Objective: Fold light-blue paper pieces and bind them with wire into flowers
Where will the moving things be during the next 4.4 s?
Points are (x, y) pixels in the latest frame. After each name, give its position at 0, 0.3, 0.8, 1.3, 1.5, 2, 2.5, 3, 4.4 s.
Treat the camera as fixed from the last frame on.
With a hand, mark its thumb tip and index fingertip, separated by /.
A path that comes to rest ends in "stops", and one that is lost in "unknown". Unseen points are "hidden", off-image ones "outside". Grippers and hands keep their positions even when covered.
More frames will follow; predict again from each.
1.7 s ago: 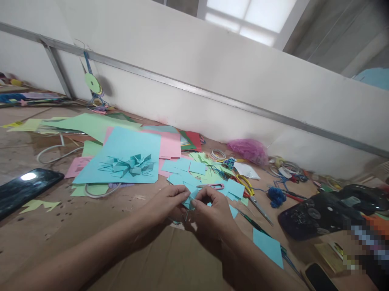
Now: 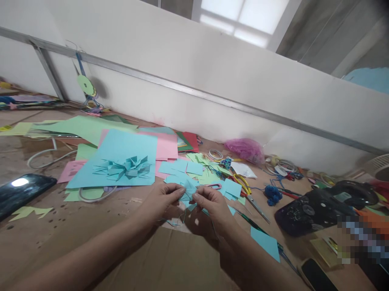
left hand: (188, 188)/(182, 198) (189, 191)/(185, 201) (189, 189)/(183, 197) (190, 190)/(184, 194) (191, 192)/(186, 197) (190, 191)/(185, 197) (190, 192)/(184, 200) (190, 196)/(184, 203) (191, 198)/(190, 199)
right hand: (194, 195)/(196, 201) (194, 195)/(198, 202) (193, 195)/(196, 202) (195, 194)/(197, 194) stops

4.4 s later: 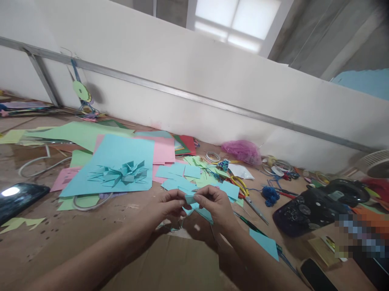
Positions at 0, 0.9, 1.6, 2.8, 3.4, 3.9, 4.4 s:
left hand: (188, 203)/(188, 203) (191, 201)/(184, 205) (190, 201)/(186, 204) (188, 195)/(182, 201) (186, 202)/(183, 208) (142, 179)/(139, 185) (126, 181)/(130, 177)
right hand: (195, 196)/(196, 198) (193, 199)/(195, 203) (194, 206)/(196, 210) (191, 206)/(196, 209) (189, 205)/(191, 209) (192, 203)/(195, 207) (194, 200)/(196, 205)

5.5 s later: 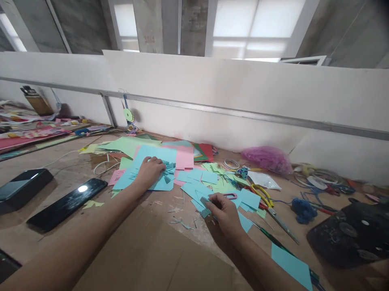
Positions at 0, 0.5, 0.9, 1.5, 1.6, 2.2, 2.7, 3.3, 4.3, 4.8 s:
folded light-blue paper piece: (205, 206) (207, 202) (208, 200) (206, 199) (206, 199) (206, 199) (208, 198) (208, 198) (207, 197) (207, 195)
folded light-blue paper piece: (166, 167) (180, 169) (204, 191) (207, 193) stops
left hand: (161, 170)/(165, 173) (177, 170)/(177, 171) (203, 193)/(203, 191) (204, 192)/(204, 194) (203, 191)/(203, 194) (207, 197)/(205, 200) (208, 200)/(209, 198) (209, 199)/(209, 200) (206, 197)/(208, 198) (204, 194)/(203, 194)
right hand: (207, 202)/(210, 207) (208, 200)/(210, 203) (210, 201)/(211, 203) (213, 194)/(216, 197) (214, 193)/(216, 196) (213, 197)/(209, 194) (213, 197)/(212, 194) (213, 198)/(212, 193) (212, 199)/(210, 197) (211, 200)/(210, 193)

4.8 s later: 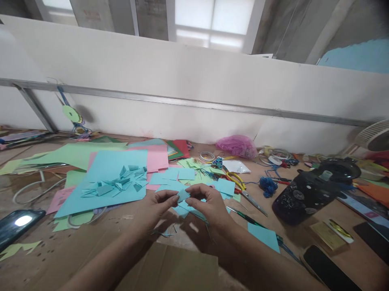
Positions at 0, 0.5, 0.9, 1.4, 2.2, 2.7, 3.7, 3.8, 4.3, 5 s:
left hand: (180, 196)/(180, 196) (181, 199)/(179, 201) (182, 198)/(181, 201) (183, 199)/(183, 199) (185, 201)/(185, 208) (185, 200)/(181, 212) (183, 198)/(177, 210) (183, 197)/(178, 210) (184, 200)/(177, 208) (184, 202)/(181, 212)
right hand: (188, 201)/(187, 194) (189, 201)/(188, 196) (187, 202)/(187, 197) (185, 200)/(189, 201) (188, 199)/(188, 199) (187, 199)/(189, 200) (185, 203)/(190, 207) (185, 202)/(190, 206) stops

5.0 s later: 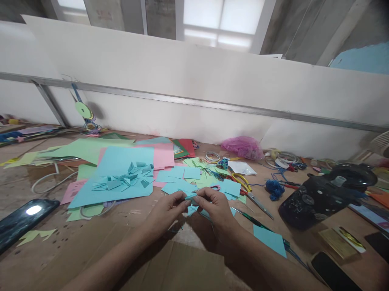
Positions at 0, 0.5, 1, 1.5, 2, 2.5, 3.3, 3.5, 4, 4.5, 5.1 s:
folded light-blue paper piece: (191, 197) (191, 198) (182, 193) (120, 175) hidden hidden hidden hidden hidden hidden hidden
folded light-blue paper piece: (190, 196) (190, 197) (180, 192) (120, 175) hidden hidden hidden hidden hidden hidden hidden
pile of folded light-blue paper petals: (125, 177) (125, 177) (125, 177) (125, 177) (125, 177) (117, 185) (119, 186) (119, 186) (120, 185) (121, 184) (123, 183)
left hand: (191, 200)/(187, 210) (191, 199)/(187, 211) (179, 189)/(177, 197) (122, 172)/(121, 176) (104, 179)/(103, 184) (90, 189)/(87, 193) (89, 187)/(95, 186) (86, 187)/(90, 185) (97, 181)/(105, 181) unknown
right hand: (195, 199)/(194, 203) (193, 201)/(196, 204) (196, 196)/(192, 198) (200, 193)/(198, 193) (199, 198)/(196, 196) (199, 200)/(196, 197) stops

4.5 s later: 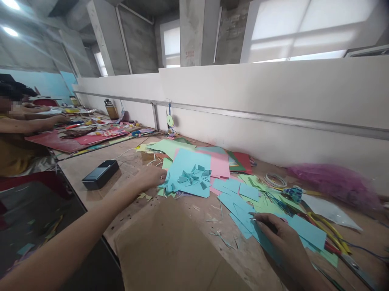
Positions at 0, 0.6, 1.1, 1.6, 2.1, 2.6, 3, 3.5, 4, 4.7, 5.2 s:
pile of folded light-blue paper petals: (188, 178) (190, 178) (190, 178) (191, 177) (192, 177) (194, 177) (194, 178) (194, 177) (199, 176) (190, 179) (184, 179)
small red-handled snips: (255, 216) (255, 216) (255, 216) (255, 216) (255, 216) (255, 216) (255, 216) (255, 216) (255, 216) (262, 216) (297, 228)
right hand: (259, 222)/(254, 219) (260, 222)/(254, 220) (260, 222)/(254, 220) (260, 222)/(254, 219) (260, 221)/(255, 220) (260, 222)/(255, 220) (260, 221)/(255, 219) (261, 221)/(255, 219) (261, 221)/(255, 219) (272, 213)/(266, 209) (262, 230)/(254, 212)

